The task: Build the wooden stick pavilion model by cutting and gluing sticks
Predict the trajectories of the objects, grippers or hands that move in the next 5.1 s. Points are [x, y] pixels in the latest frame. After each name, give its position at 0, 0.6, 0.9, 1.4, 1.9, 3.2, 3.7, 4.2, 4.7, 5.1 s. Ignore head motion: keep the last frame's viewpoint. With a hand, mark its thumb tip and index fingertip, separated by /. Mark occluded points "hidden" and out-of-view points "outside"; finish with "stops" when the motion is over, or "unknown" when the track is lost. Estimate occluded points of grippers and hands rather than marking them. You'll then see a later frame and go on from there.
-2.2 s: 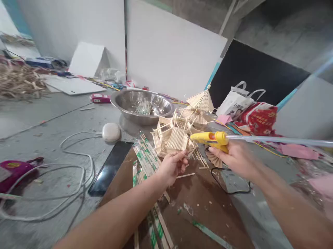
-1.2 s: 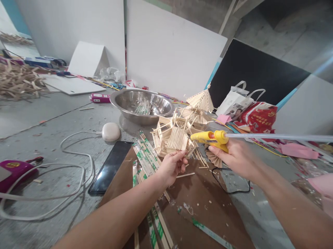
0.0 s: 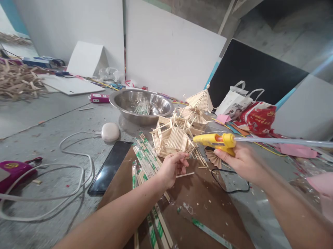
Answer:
yellow hot glue gun: [221, 142] [231, 156] [229, 172] [223, 186] [223, 191] stops
short wooden stick: [191, 152] [191, 153] [190, 156] [190, 160] [189, 164] hidden [194, 155] [190, 151] stops
left hand: [185, 155]/[189, 157] [185, 154]/[189, 155] [188, 159]/[191, 161] [194, 169]/[195, 173] [194, 174]/[193, 183] [200, 165]/[198, 174] [196, 159]/[193, 166] [187, 153]/[187, 156] stops
right hand: [217, 151]/[215, 150] [228, 164]/[227, 172] [228, 176]/[226, 184] [223, 188]/[231, 203] [226, 175]/[230, 186] [201, 168]/[201, 171] [199, 151]/[194, 152] [194, 145]/[192, 142] [194, 145]/[190, 142] [194, 146]/[187, 141]

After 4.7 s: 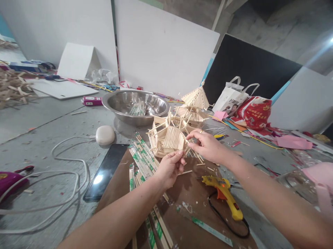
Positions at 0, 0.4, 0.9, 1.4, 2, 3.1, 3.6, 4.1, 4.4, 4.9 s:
yellow hot glue gun: [222, 188] [222, 188] [222, 188] [222, 188] [222, 188] [222, 188] [221, 187] [225, 184] [227, 183] [241, 173]
right hand: [190, 144]/[186, 141] [190, 145]/[183, 140] [190, 146]/[184, 140] [191, 146]/[184, 140] [190, 145]/[184, 140] [203, 147]/[196, 140] [227, 196]/[233, 202] [229, 190]/[226, 189] [229, 194]/[227, 191] [238, 181]/[229, 179]

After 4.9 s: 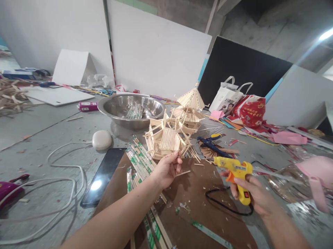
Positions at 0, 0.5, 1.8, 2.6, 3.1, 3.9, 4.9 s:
yellow hot glue gun: [237, 171] [213, 139] [204, 137] [206, 137] [202, 142] [200, 143] [207, 137]
short wooden stick: [181, 149] [180, 150] [180, 151] [181, 152] [189, 161] [188, 160] [184, 151]
left hand: [178, 152]/[180, 155] [179, 153]/[180, 155] [178, 154]/[180, 158] [178, 157]/[181, 159] [187, 169]/[190, 174] [186, 168]/[189, 173] [180, 154]/[183, 156]
right hand: [234, 179]/[226, 178] [210, 147]/[211, 152] [203, 145]/[205, 147] [204, 145]/[206, 148] [202, 150]/[205, 154] [200, 151]/[202, 153] [205, 145]/[203, 148]

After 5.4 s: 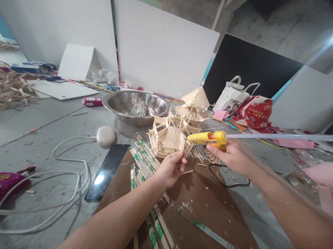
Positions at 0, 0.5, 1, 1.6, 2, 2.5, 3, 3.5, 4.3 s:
yellow hot glue gun: [212, 139] [211, 139] [210, 139] [212, 138] [212, 138] [211, 138] [211, 137] [221, 137] [226, 174]
short wooden stick: [187, 149] [187, 149] [187, 149] [188, 150] [187, 150] [187, 149] [187, 149] [188, 151] [181, 162]
left hand: [183, 152]/[185, 155] [183, 152]/[186, 154] [183, 153]/[186, 154] [183, 153]/[186, 154] [183, 153]/[186, 154] [182, 153]/[186, 155] [182, 152]/[186, 154] [181, 156]/[184, 153] [193, 175]/[195, 178]
right hand: [209, 147]/[206, 146] [208, 147]/[205, 146] [208, 147]/[206, 147] [210, 146]/[205, 144] [209, 146]/[206, 145] [209, 145]/[206, 145] [208, 146]/[206, 146] [216, 144]/[215, 148] [226, 173]/[225, 182]

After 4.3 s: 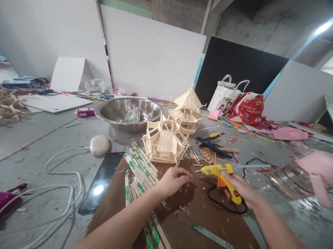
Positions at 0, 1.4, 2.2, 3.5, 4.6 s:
yellow hot glue gun: [222, 174] [222, 184] stops
left hand: [189, 178]/[192, 180] [194, 192]/[186, 200] [192, 190]/[184, 197] [190, 189]/[183, 194] [190, 187]/[186, 192]
right hand: [221, 172]/[221, 181] [227, 169]/[228, 174] [225, 160]/[220, 161] [188, 156]/[189, 156] [187, 168]/[186, 169]

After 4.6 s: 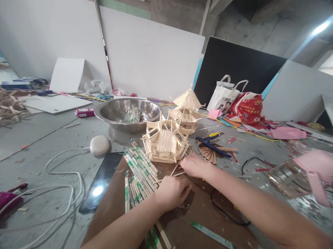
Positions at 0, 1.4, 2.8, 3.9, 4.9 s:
small cut wooden stick piece: hidden [180, 152] [179, 151] [188, 180] [189, 189]
small cut wooden stick piece: hidden hidden hidden [194, 163] [186, 161]
left hand: [189, 186]/[185, 191] [177, 155]/[180, 157] [177, 155]/[180, 157] [188, 186]/[186, 190] [185, 161]/[189, 169]
right hand: [186, 167]/[185, 169] [184, 150]/[182, 150] [183, 150]/[180, 146] [197, 163]/[196, 165] [191, 164]/[188, 164]

